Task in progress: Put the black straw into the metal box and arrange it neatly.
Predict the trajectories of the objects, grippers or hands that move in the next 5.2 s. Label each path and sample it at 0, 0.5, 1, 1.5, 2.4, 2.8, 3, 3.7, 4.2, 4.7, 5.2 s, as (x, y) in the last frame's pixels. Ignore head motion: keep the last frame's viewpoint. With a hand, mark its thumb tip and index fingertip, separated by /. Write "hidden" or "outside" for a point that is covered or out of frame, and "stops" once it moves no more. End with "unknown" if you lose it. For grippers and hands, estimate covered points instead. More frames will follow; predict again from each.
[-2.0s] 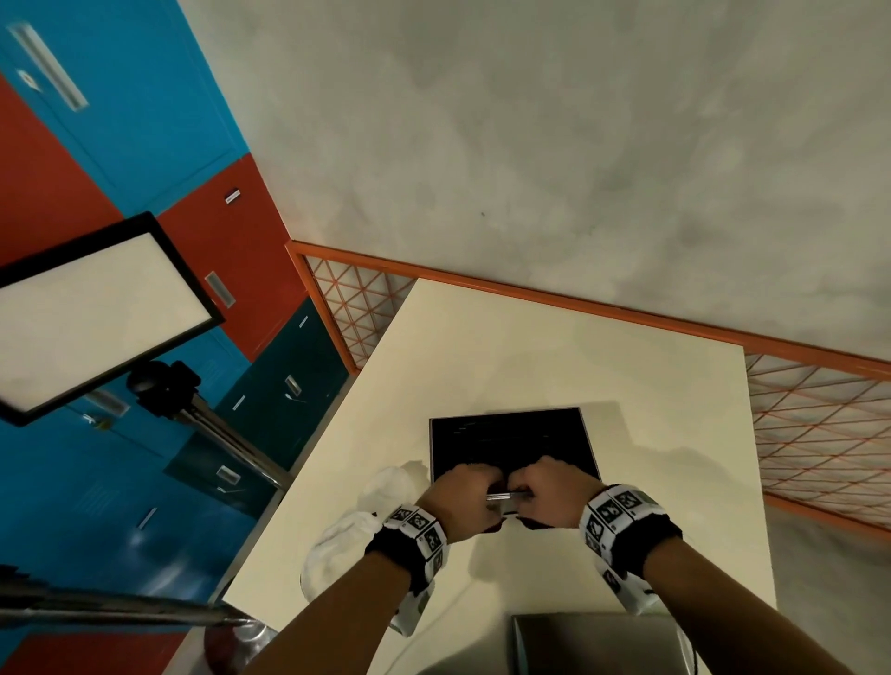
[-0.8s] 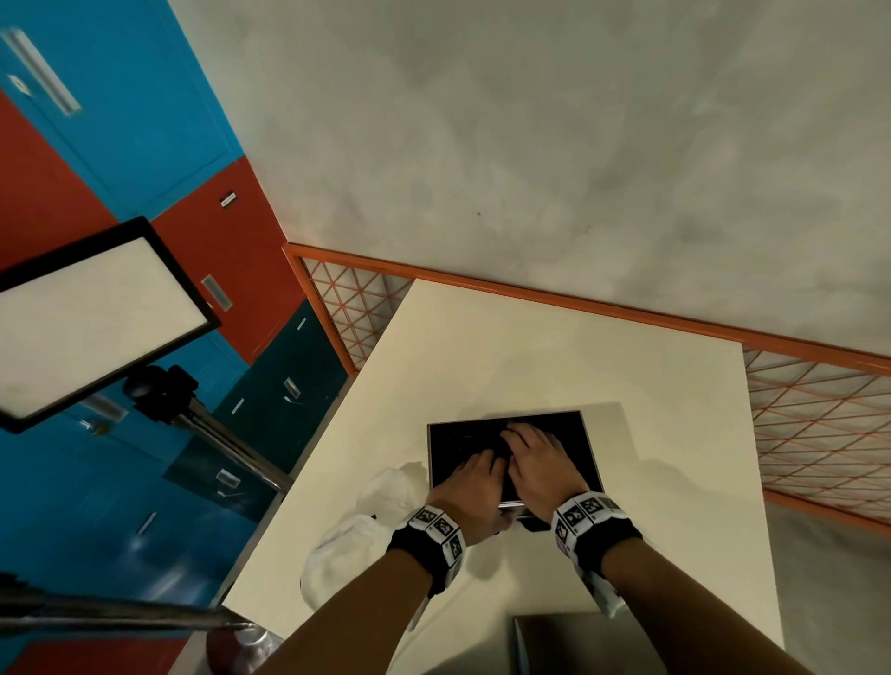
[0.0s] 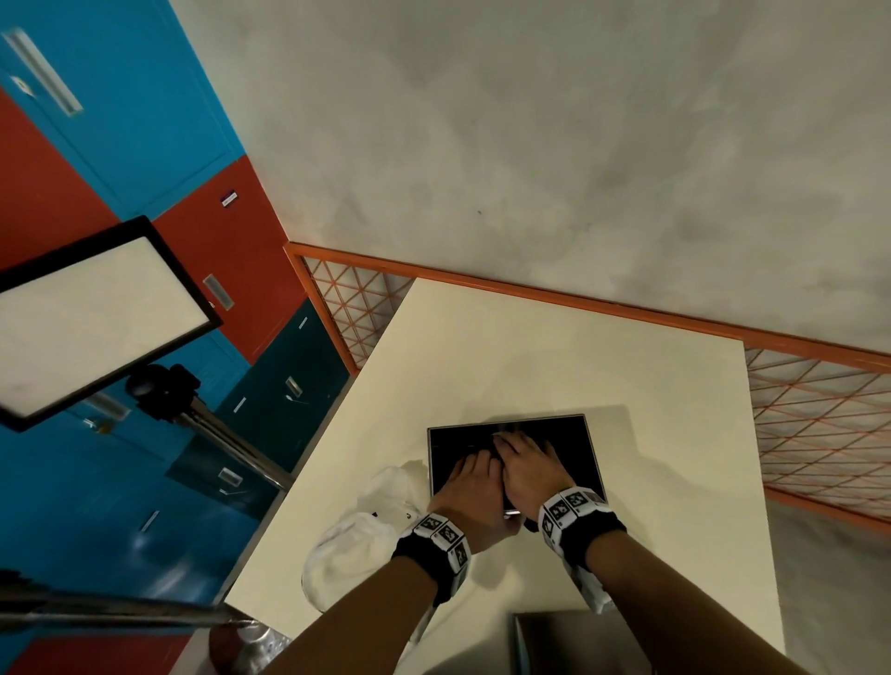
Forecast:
bunch of black straws: (511, 458) (512, 461) (511, 461) (511, 469) (513, 482) (512, 481) (513, 480) (511, 481) (516, 446) (516, 446) (522, 442)
left hand: (520, 516)/(501, 460) (524, 520)/(499, 456) (522, 518)/(499, 461) (524, 523)/(501, 475) (524, 535)/(502, 480) (524, 527)/(501, 475) (525, 528)/(501, 476) (525, 531)/(502, 467) (523, 507)/(509, 471) (504, 508)/(493, 475) (482, 463)/(477, 454)
right hand: (502, 466)/(494, 435) (498, 471)/(492, 444) (501, 473)/(494, 449) (497, 467)/(494, 437) (498, 477)/(492, 446) (496, 469)/(490, 441) (494, 473)/(490, 446) (501, 477)/(489, 451) (525, 491)/(526, 477) (522, 501)/(515, 475) (501, 488)/(499, 474)

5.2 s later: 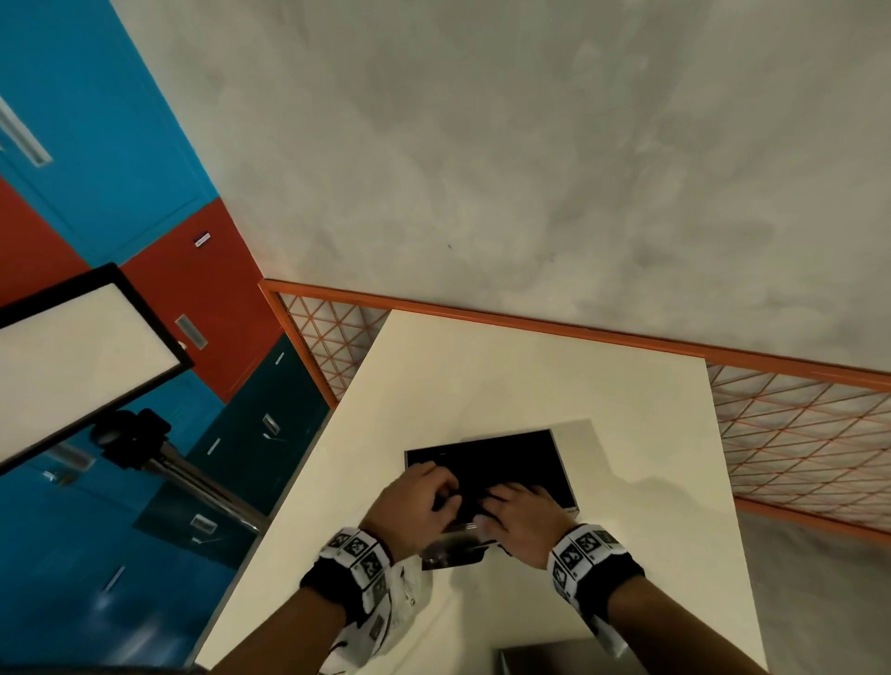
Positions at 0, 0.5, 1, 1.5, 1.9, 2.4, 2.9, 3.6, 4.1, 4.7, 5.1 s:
metal box: (489, 494) (486, 486) (489, 480) (472, 473) (485, 489) stops
bunch of black straws: (489, 473) (472, 473) (472, 473) (472, 473) (472, 473) (476, 488) stops
left hand: (458, 494)/(454, 485) (416, 478)/(407, 485) (410, 467)/(405, 468) (393, 487)/(393, 484) (410, 501)/(404, 485) stops
right hand: (478, 518)/(477, 505) (559, 468)/(563, 473) (574, 481)/(577, 474) (552, 454)/(555, 447) (562, 473)/(564, 468) (509, 482)/(516, 457) (515, 460)/(532, 450) (510, 455)/(532, 450) (512, 466)/(533, 456) (512, 466)/(536, 475) (513, 464)/(530, 473)

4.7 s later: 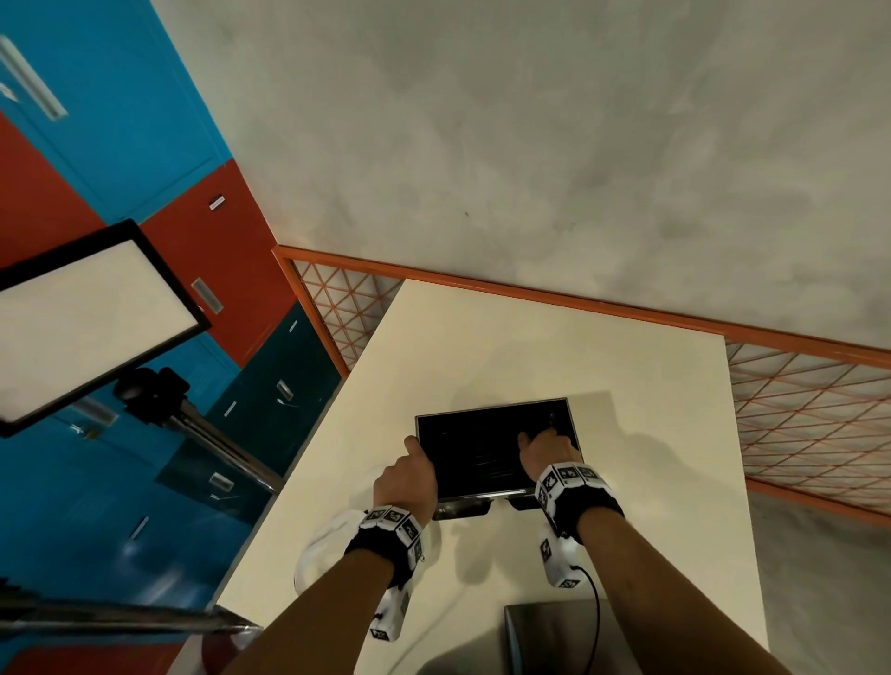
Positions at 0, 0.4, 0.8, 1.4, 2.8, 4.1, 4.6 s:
bunch of black straws: (494, 450) (494, 451) (495, 451) (493, 449) (493, 426) stops
left hand: (421, 469)/(416, 452) (420, 469)/(417, 454) (421, 470)/(415, 451) (420, 470)/(415, 450) (420, 450)/(413, 437) stops
right hand: (524, 434)/(547, 444) (525, 432)/(541, 442) (524, 431)/(548, 438) (523, 421)/(549, 426) (452, 455)/(474, 468) (457, 467)/(463, 458) (475, 460)/(482, 462)

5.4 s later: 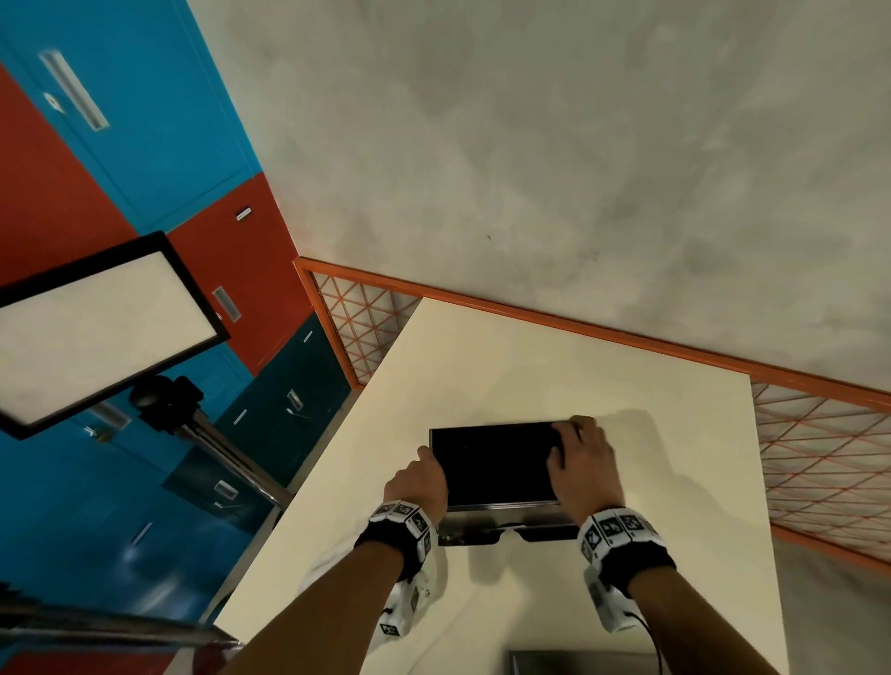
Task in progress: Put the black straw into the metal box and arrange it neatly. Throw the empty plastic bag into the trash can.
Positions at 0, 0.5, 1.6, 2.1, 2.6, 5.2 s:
empty plastic bag: (348, 565) (348, 565) (348, 565) (348, 565) (348, 565) (321, 604)
left hand: (429, 475)/(421, 456) (435, 467)/(426, 446) (525, 486)/(526, 492) (498, 477)/(502, 473) (435, 467)/(428, 465) outside
right hand: (556, 450)/(557, 428) (584, 462)/(583, 466) (583, 463)/(583, 466) (586, 467)/(583, 465) (585, 466)/(583, 464) (325, 591)/(340, 580)

